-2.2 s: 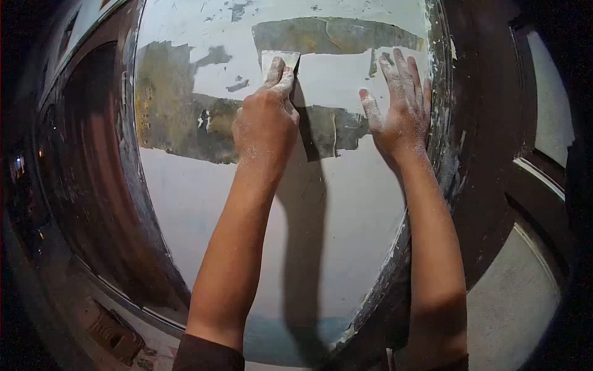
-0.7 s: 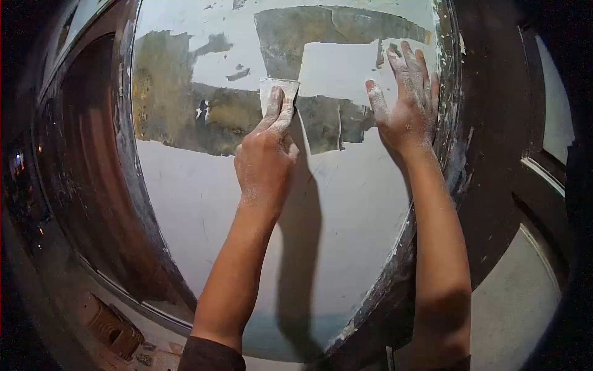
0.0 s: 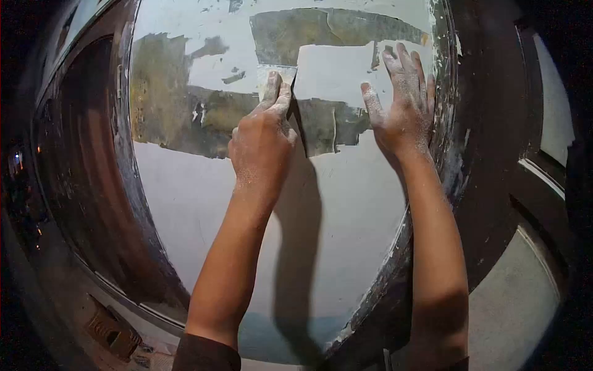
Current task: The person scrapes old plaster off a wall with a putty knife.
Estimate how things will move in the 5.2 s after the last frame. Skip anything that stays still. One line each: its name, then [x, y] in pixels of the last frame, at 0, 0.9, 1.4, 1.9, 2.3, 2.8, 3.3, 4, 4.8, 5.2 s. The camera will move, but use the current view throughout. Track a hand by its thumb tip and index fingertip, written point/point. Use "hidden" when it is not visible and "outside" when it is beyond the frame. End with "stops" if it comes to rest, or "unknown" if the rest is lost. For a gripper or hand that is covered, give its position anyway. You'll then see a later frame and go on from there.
metal putty knife: [276, 81] [280, 60] [275, 113] [274, 111] [274, 105] [275, 96] [278, 80] [280, 63] [272, 110] [276, 94]
left hand: [276, 119]/[287, 84] [277, 94]/[288, 66] [276, 151]/[286, 120] [276, 152]/[287, 116] [273, 144]/[285, 110] [273, 138]/[284, 102] [276, 126]/[285, 84] [283, 101]/[289, 74] [270, 148]/[280, 117] [273, 134]/[286, 100]

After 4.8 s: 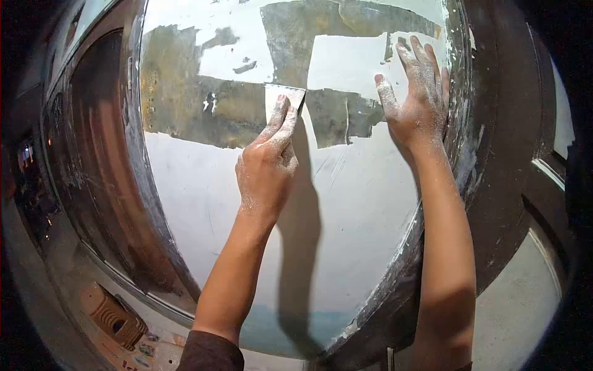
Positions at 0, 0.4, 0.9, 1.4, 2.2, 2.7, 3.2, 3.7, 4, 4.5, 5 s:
metal putty knife: [284, 100] [287, 84] [290, 72] [292, 61] [288, 62] [288, 100] [288, 87] [291, 74] [293, 62] [295, 49] [285, 100]
left hand: [281, 138]/[292, 107] [285, 124]/[298, 90] [284, 116]/[298, 76] [289, 98]/[301, 75] [286, 93]/[295, 66] [282, 140]/[296, 110] [284, 123]/[299, 95] [287, 109]/[300, 81] [291, 98]/[302, 72] [290, 84]/[299, 64] [280, 138]/[294, 109]

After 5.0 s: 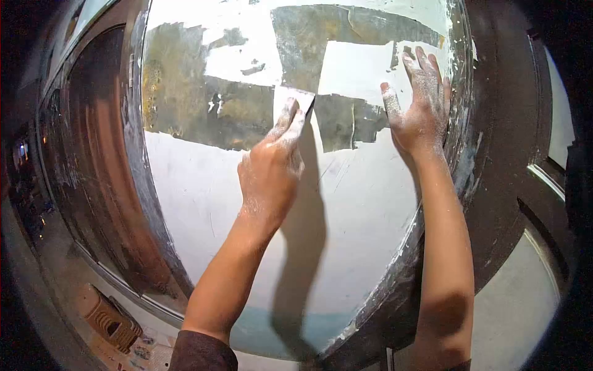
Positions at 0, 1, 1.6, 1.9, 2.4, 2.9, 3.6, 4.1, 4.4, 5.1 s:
metal putty knife: [293, 104] [298, 95] [300, 76] [303, 68] [307, 55] [295, 70] [299, 102] [302, 87] [303, 80] [308, 59]
left hand: [286, 142]/[301, 114] [290, 141]/[307, 103] [296, 109]/[308, 83] [297, 102]/[309, 79] [299, 87]/[311, 69] [292, 101]/[303, 76] [295, 143]/[308, 110] [300, 123]/[312, 94] [300, 119]/[313, 85] [308, 100]/[319, 66]

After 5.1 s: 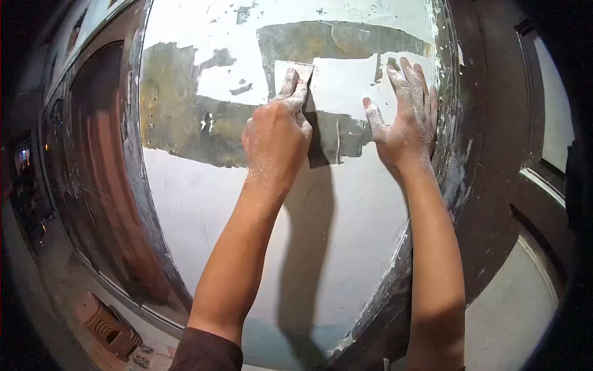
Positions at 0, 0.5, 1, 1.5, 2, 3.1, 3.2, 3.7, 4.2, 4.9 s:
metal putty knife: [293, 77] [288, 79] [287, 124] [287, 115] [290, 102] [296, 69] [297, 65] [288, 126] [290, 122] [292, 104]
left hand: [294, 118]/[304, 83] [288, 114]/[297, 83] [283, 164]/[295, 131] [286, 158]/[298, 122] [287, 137]/[298, 107] [294, 100]/[307, 85] [294, 99]/[306, 83] [283, 161]/[295, 137] [286, 165]/[298, 132] [287, 146]/[302, 111]

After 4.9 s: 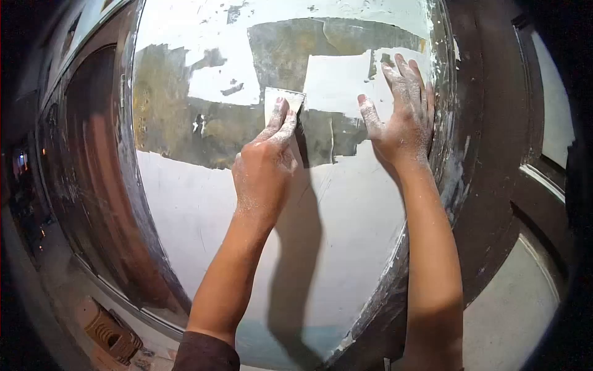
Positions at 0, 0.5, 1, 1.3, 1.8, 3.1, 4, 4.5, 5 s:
metal putty knife: [284, 104] [286, 83] [290, 62] [280, 90] [283, 125] [286, 105] [289, 82] [287, 72] [286, 122]
left hand: [280, 147]/[294, 110] [283, 118]/[298, 89] [286, 92]/[301, 73] [275, 124]/[289, 96] [281, 159]/[292, 135] [283, 148]/[294, 110] [284, 120]/[299, 92] [285, 106]/[299, 78] [283, 167]/[297, 130]
right hand: [363, 99]/[385, 66] [365, 98]/[386, 65] [364, 98]/[386, 66] [362, 98]/[381, 61] [352, 100]/[369, 55] stops

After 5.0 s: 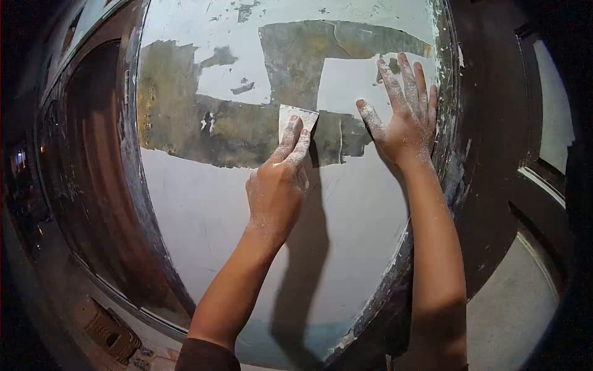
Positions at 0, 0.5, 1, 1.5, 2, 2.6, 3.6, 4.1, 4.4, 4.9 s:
metal putty knife: [296, 122] [298, 117] [297, 108] [298, 99] [304, 76] [300, 81] [299, 112] [301, 100] [302, 94] [304, 81]
left hand: [292, 166]/[306, 131] [294, 162]/[307, 126] [294, 152]/[308, 116] [292, 140]/[309, 104] [299, 111]/[312, 88] [293, 115]/[309, 89] [295, 155]/[309, 120] [297, 136]/[309, 108] [296, 132]/[311, 100] [298, 114]/[314, 89]

